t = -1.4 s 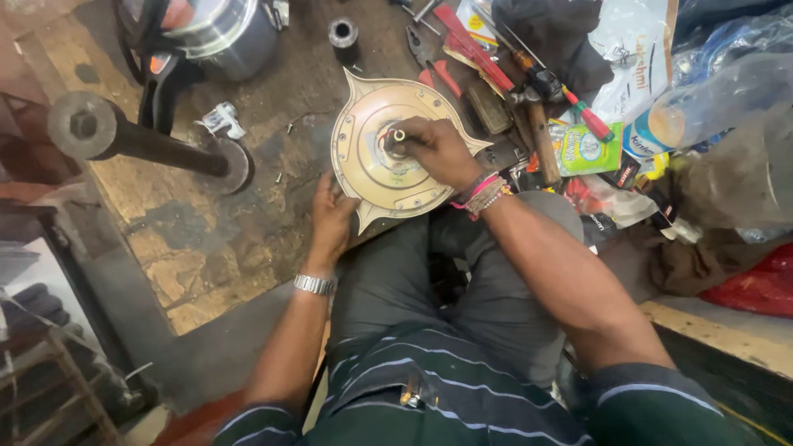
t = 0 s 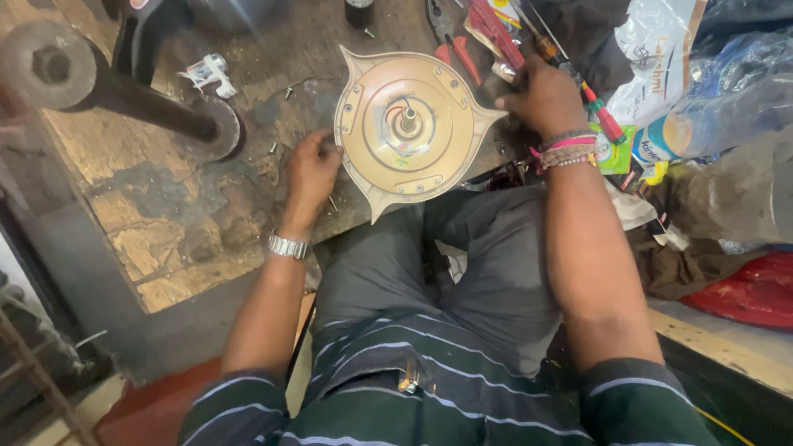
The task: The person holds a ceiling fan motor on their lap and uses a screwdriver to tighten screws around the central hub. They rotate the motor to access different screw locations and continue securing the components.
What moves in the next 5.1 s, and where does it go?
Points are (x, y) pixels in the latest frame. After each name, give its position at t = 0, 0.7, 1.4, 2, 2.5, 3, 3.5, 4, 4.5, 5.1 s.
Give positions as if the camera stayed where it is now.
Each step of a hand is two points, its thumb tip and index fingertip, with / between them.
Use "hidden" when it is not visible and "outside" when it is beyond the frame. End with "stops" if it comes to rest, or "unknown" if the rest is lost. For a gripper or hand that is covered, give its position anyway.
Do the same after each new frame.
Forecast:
left hand: (338, 147)/(331, 131) (337, 123)/(344, 121) (335, 114)/(341, 107) (329, 127)/(334, 104) (317, 117)/(322, 108) (321, 126)/(328, 109) (328, 128)/(330, 104) (315, 116)/(325, 105) (308, 116)/(322, 102) (334, 134)/(341, 106)
right hand: (501, 104)/(521, 81) (489, 118)/(486, 107) (477, 138)/(475, 116) (477, 131)/(470, 101) (477, 123)/(474, 93) (469, 121)/(472, 93) (408, 139)/(411, 123) (404, 140)/(413, 123) (481, 127)/(496, 117) (473, 119)/(474, 111)

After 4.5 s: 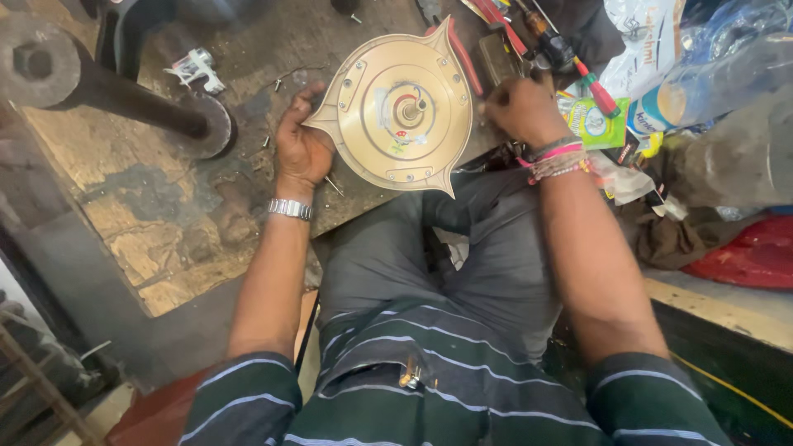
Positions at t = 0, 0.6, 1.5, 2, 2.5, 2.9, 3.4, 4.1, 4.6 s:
beige ceiling fan motor: (401, 114) (399, 119) (411, 110) (413, 108) (419, 103) (420, 109) (410, 99) (356, 80) (359, 82)
left hand: (304, 107)/(317, 91) (332, 124)/(337, 95) (354, 131)/(345, 94) (349, 118)/(344, 88) (369, 112)/(357, 64) (442, 84)/(418, 60) (389, 34)/(387, 39) (334, 6)/(349, 17) (326, 1)/(311, 9)
right hand: (479, 107)/(494, 96) (470, 100)/(471, 92) (490, 103)/(482, 79) (486, 104)/(486, 84) (489, 85)/(489, 74) (489, 98)/(490, 90) (487, 109)/(482, 82) (434, 70)/(439, 46) (428, 94)/(424, 73)

